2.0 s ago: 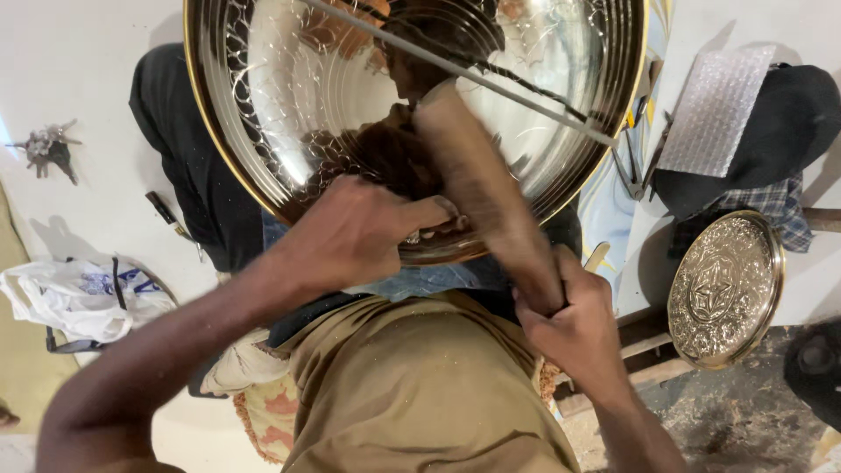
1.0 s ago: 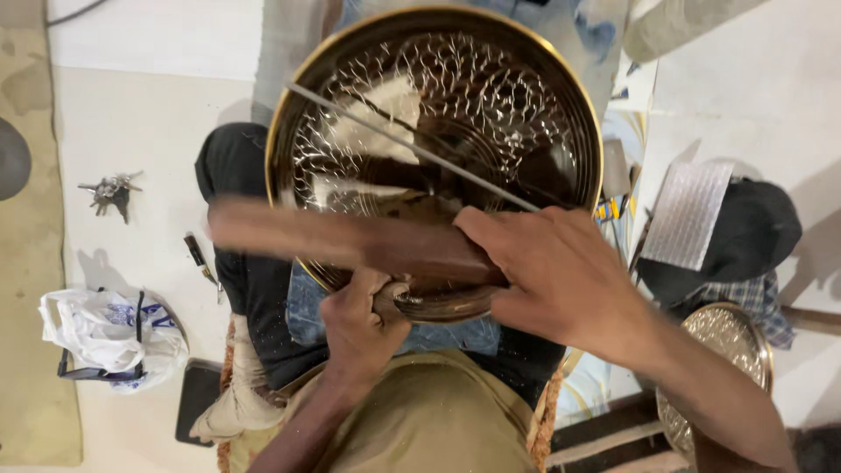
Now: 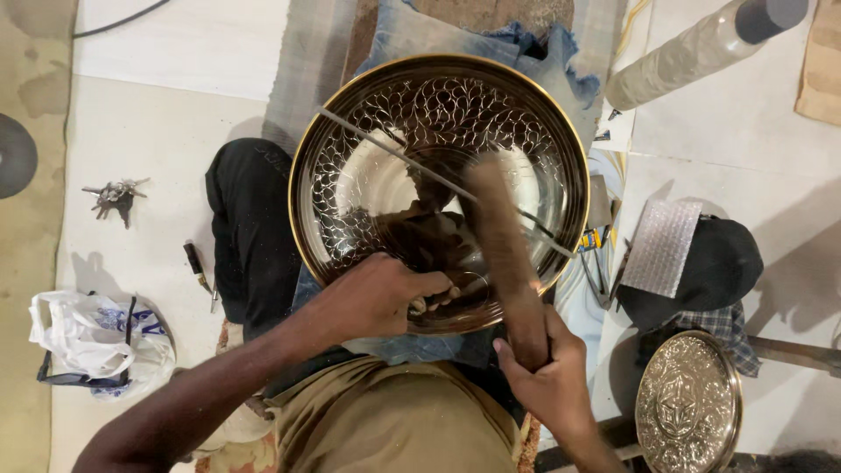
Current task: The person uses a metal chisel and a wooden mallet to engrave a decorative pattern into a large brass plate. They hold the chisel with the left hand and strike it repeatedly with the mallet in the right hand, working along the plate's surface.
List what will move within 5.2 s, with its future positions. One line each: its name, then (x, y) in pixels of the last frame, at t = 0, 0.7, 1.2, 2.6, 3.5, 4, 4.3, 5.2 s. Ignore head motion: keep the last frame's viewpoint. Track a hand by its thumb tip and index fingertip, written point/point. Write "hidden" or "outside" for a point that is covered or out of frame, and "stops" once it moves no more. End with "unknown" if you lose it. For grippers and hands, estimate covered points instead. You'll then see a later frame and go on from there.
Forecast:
wooden mallet stick: (507, 263) (501, 302) (520, 274) (461, 228) (377, 234) (392, 230) (436, 236) (476, 257)
small metal chisel: (442, 297) (458, 301) (461, 262) (423, 260) (395, 280) (399, 278) hidden hidden
left hand: (411, 313)/(445, 288) (433, 308)/(449, 299) (451, 282)/(466, 260) (396, 278)/(427, 248) (401, 286)/(397, 255) (397, 287)/(408, 257) (406, 287)/(424, 268) (444, 296)/(447, 273)
right hand: (501, 339)/(516, 315) (491, 364)/(506, 344) (479, 343)/(504, 326) (504, 324)/(510, 286) (481, 288)/(469, 247) (491, 294)/(481, 249) (509, 306)/(509, 266) (501, 345)/(513, 318)

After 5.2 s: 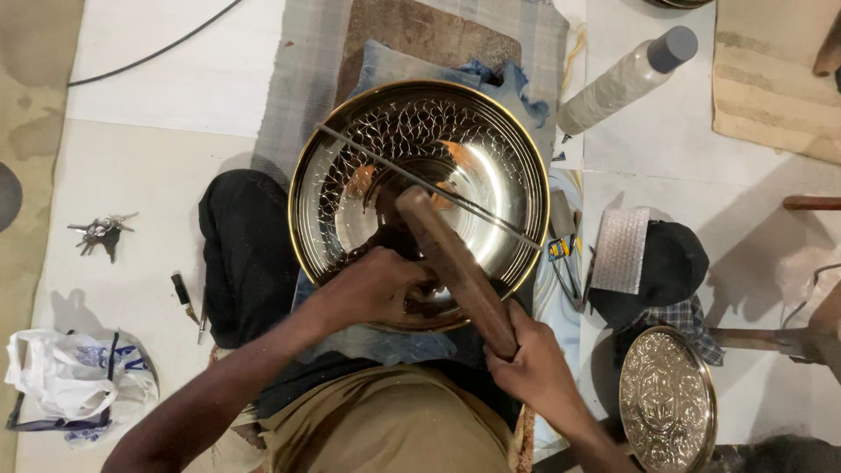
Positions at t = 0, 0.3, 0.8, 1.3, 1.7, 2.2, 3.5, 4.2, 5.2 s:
wooden mallet stick: (457, 272) (488, 278) (474, 310) (497, 245) (410, 218) (377, 236) (416, 234) (514, 274) (473, 333)
small metal chisel: hidden hidden hidden (424, 281) (403, 284) (392, 283) (408, 287) (412, 262) (438, 307)
left hand: (431, 310)/(432, 287) (417, 297)/(452, 279) (413, 290)/(446, 295) (412, 297)/(432, 275) (398, 314)/(400, 273) (388, 300)/(395, 274) (394, 310)/(413, 274) (413, 282)/(428, 261) (410, 305)/(411, 295)
right hand: (489, 354)/(497, 326) (471, 358)/(484, 338) (485, 364)/(501, 349) (501, 332)/(511, 302) (502, 305)/(494, 257) (480, 293)/(467, 252) (493, 316)/(488, 264) (466, 353)/(483, 339) (473, 387)/(489, 376)

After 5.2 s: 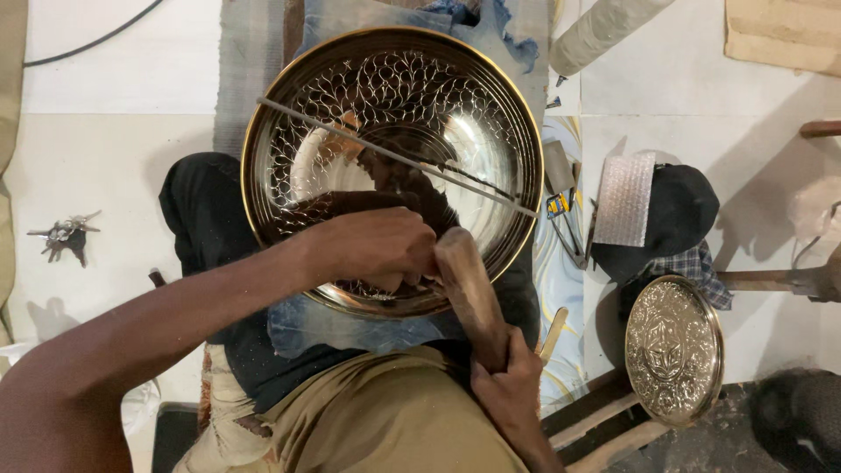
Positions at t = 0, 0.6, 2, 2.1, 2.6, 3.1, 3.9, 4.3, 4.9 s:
wooden mallet stick: (473, 300) (481, 257) (355, 199) (343, 201) (352, 194) (397, 232) (457, 242) (406, 227) (334, 210)
small metal chisel: (432, 280) (436, 270) (381, 260) (380, 260) (403, 255) (414, 266) hidden hidden (380, 261)
left hand: (403, 280)/(404, 270) (392, 273)/(441, 262) (381, 269)/(384, 250) (379, 268)/(382, 249) (396, 282)/(400, 245) (405, 288)/(417, 256) (389, 269)/(421, 251) (384, 276)/(390, 239) (377, 280)/(376, 244)
right hand: (476, 353)/(492, 340) (499, 327)/(511, 304) (491, 271)/(468, 219) (487, 273)/(472, 222) (488, 269)/(476, 219) (505, 275)/(496, 233) (516, 306)/(520, 274) (513, 280)/(510, 240) (469, 266)/(459, 223)

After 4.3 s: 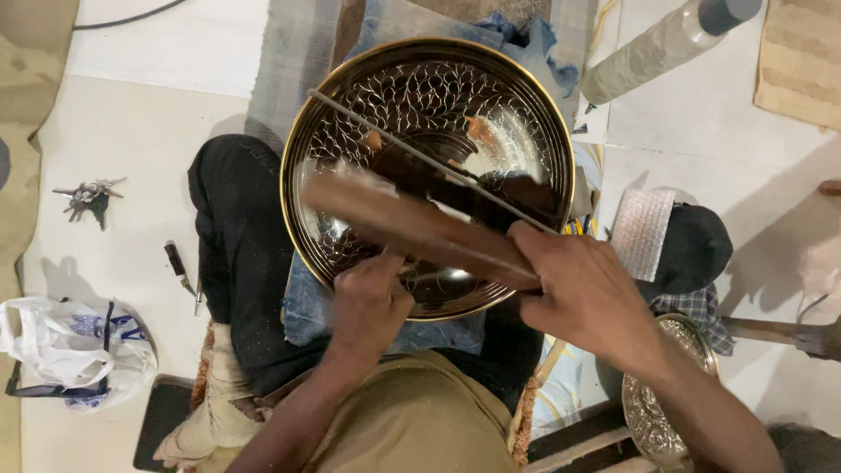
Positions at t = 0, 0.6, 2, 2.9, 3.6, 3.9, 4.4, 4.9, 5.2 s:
wooden mallet stick: (423, 233) (358, 206) (396, 227) (489, 213) (495, 262) (413, 255) (381, 266) (461, 281) (604, 315)
small metal chisel: hidden (392, 263) (400, 275) (396, 277) (402, 292) (398, 305) (424, 312) (448, 318) (461, 322)
left hand: (393, 278)/(405, 242) (387, 281)/(391, 245) (389, 282)/(411, 251) (388, 291)/(399, 267) (387, 311)/(401, 292) (387, 312)/(391, 290) (387, 320)/(404, 292) (400, 330)/(455, 283) (400, 319)/(460, 302)
right hand: (523, 299)/(525, 258) (483, 279)/(479, 235) (497, 298)/(498, 254) (470, 334)/(490, 307) (491, 350)/(504, 310) (505, 339)/(501, 277) (521, 335)/(503, 271) (538, 363)/(544, 326) (507, 389)/(527, 364)

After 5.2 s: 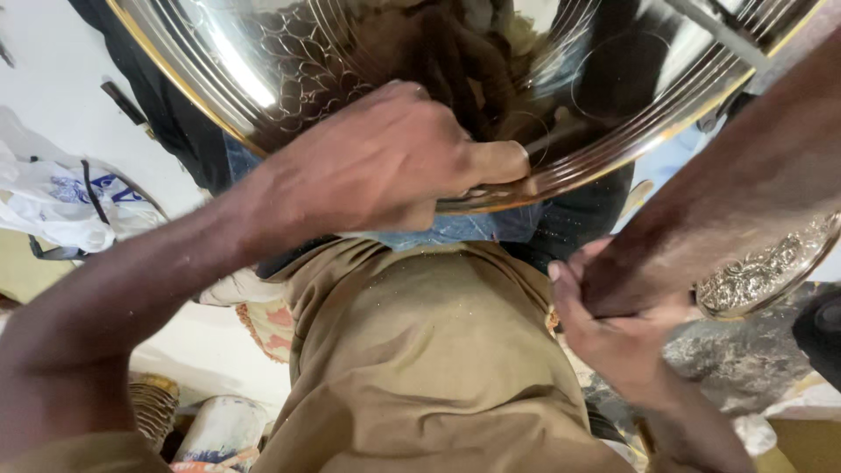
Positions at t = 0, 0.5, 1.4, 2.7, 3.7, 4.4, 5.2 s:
wooden mallet stick: (729, 177) (647, 183) (726, 208) (403, 109) (560, 190) (643, 244) (555, 145)
small metal chisel: (506, 184) (512, 195) (492, 198) hidden (505, 185) (515, 196) (491, 172)
left hand: (423, 180)/(507, 155) (451, 162)/(537, 172) (428, 154)/(494, 171) (421, 178)/(437, 141) (445, 163)/(496, 163) (448, 149)/(515, 164) (414, 169)/(493, 154)
right hand: (556, 259)/(588, 234) (530, 284)/(557, 268) (544, 256)/(569, 245) (596, 201)/(613, 130) (532, 263)/(554, 255) (529, 268)/(550, 263) (553, 249)/(571, 231)

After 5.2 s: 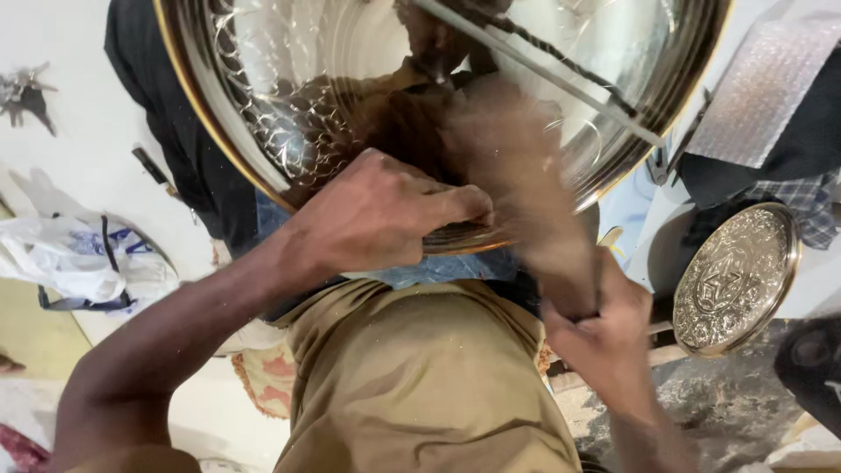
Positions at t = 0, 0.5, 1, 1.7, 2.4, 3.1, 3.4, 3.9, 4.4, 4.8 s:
wooden mallet stick: (532, 197) (544, 158) (474, 102) (419, 153) (556, 189) (528, 242) (700, 204) (468, 154) (549, 94) (437, 72)
small metal chisel: (478, 221) (423, 175) (423, 184) (458, 200) (490, 215) (492, 211) (493, 210) (461, 193) (423, 172) (417, 169)
left hand: (409, 219)/(479, 206) (427, 200)/(437, 167) (407, 212)/(424, 173) (416, 217)/(440, 181) (441, 207)/(501, 193) (485, 210)/(475, 222) (421, 191)/(485, 190) (423, 222)/(464, 179) (402, 185)/(420, 157) (399, 195)/(420, 160)
right hand: (539, 290)/(553, 273) (508, 291)/(530, 264) (522, 221)/(552, 185) (578, 232)/(587, 190) (552, 281)/(576, 249) (526, 299)/(547, 291) (551, 281)/(572, 264) (564, 265)/(575, 212) (526, 237)/(550, 203) (521, 216)/(548, 157)

